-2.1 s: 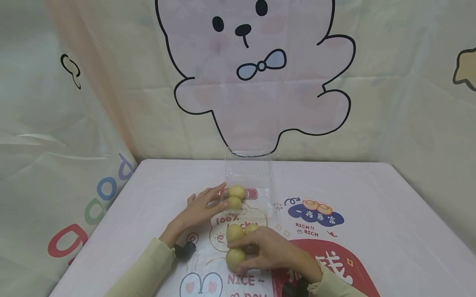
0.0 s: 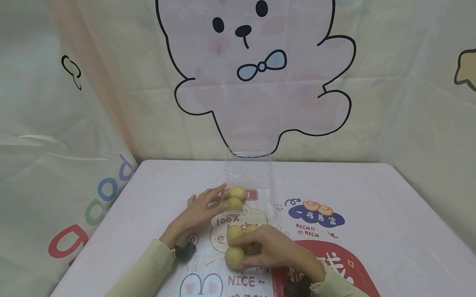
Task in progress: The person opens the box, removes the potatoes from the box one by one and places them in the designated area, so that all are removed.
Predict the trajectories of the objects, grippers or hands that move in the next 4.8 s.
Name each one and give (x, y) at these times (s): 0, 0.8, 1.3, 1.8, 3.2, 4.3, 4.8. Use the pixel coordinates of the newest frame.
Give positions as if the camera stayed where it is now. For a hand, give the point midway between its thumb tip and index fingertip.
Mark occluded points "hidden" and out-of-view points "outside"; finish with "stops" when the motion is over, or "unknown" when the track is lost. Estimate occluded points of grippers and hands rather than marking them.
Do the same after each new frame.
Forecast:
right hand: (236, 259) (239, 255) (240, 249) (243, 235) (246, 201) (241, 201) (239, 204)

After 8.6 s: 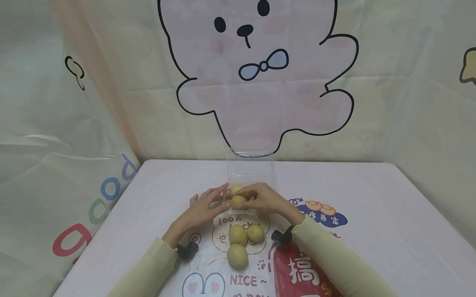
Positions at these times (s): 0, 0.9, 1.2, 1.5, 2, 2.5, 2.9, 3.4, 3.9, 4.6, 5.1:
small yellow potato: (239, 202) (242, 201) (242, 201) (243, 201) (246, 200) (248, 200) (250, 201) (254, 203) (257, 207) (259, 212) (260, 216)
right hand: (238, 203) (243, 202) (244, 202) (245, 201) (247, 200) (249, 200) (251, 201) (255, 202) (260, 207) (261, 212) (262, 214)

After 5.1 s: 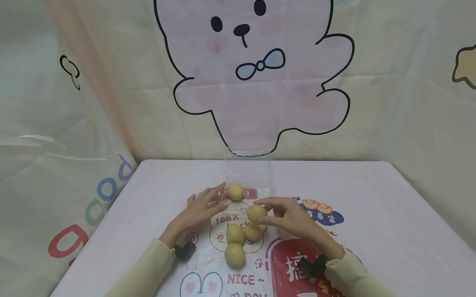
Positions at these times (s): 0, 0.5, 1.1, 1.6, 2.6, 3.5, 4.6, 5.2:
small yellow potato: (257, 214) (257, 218) (259, 222) (258, 224) (255, 236) (253, 244) stops
right hand: (260, 213) (260, 217) (262, 221) (262, 224) (257, 235) (255, 244) (254, 247) (254, 247)

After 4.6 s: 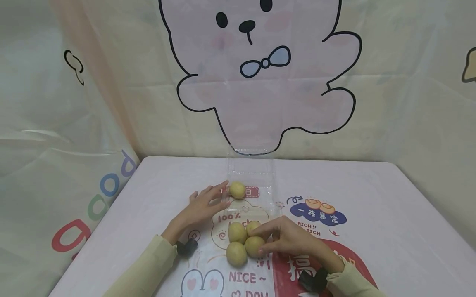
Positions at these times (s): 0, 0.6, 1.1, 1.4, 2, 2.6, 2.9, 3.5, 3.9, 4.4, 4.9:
right hand: (256, 246) (256, 246) (256, 246) (256, 245) (257, 245) (258, 243) (258, 241) (258, 238) (259, 233) (261, 225) (262, 216)

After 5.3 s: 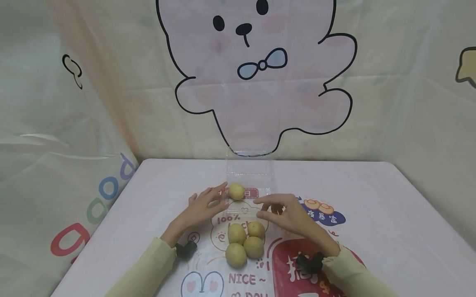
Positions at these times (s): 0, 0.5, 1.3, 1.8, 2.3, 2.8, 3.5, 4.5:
right hand: (259, 210) (258, 205) (256, 197) (255, 193) (253, 190) (252, 187) (250, 187) (244, 185)

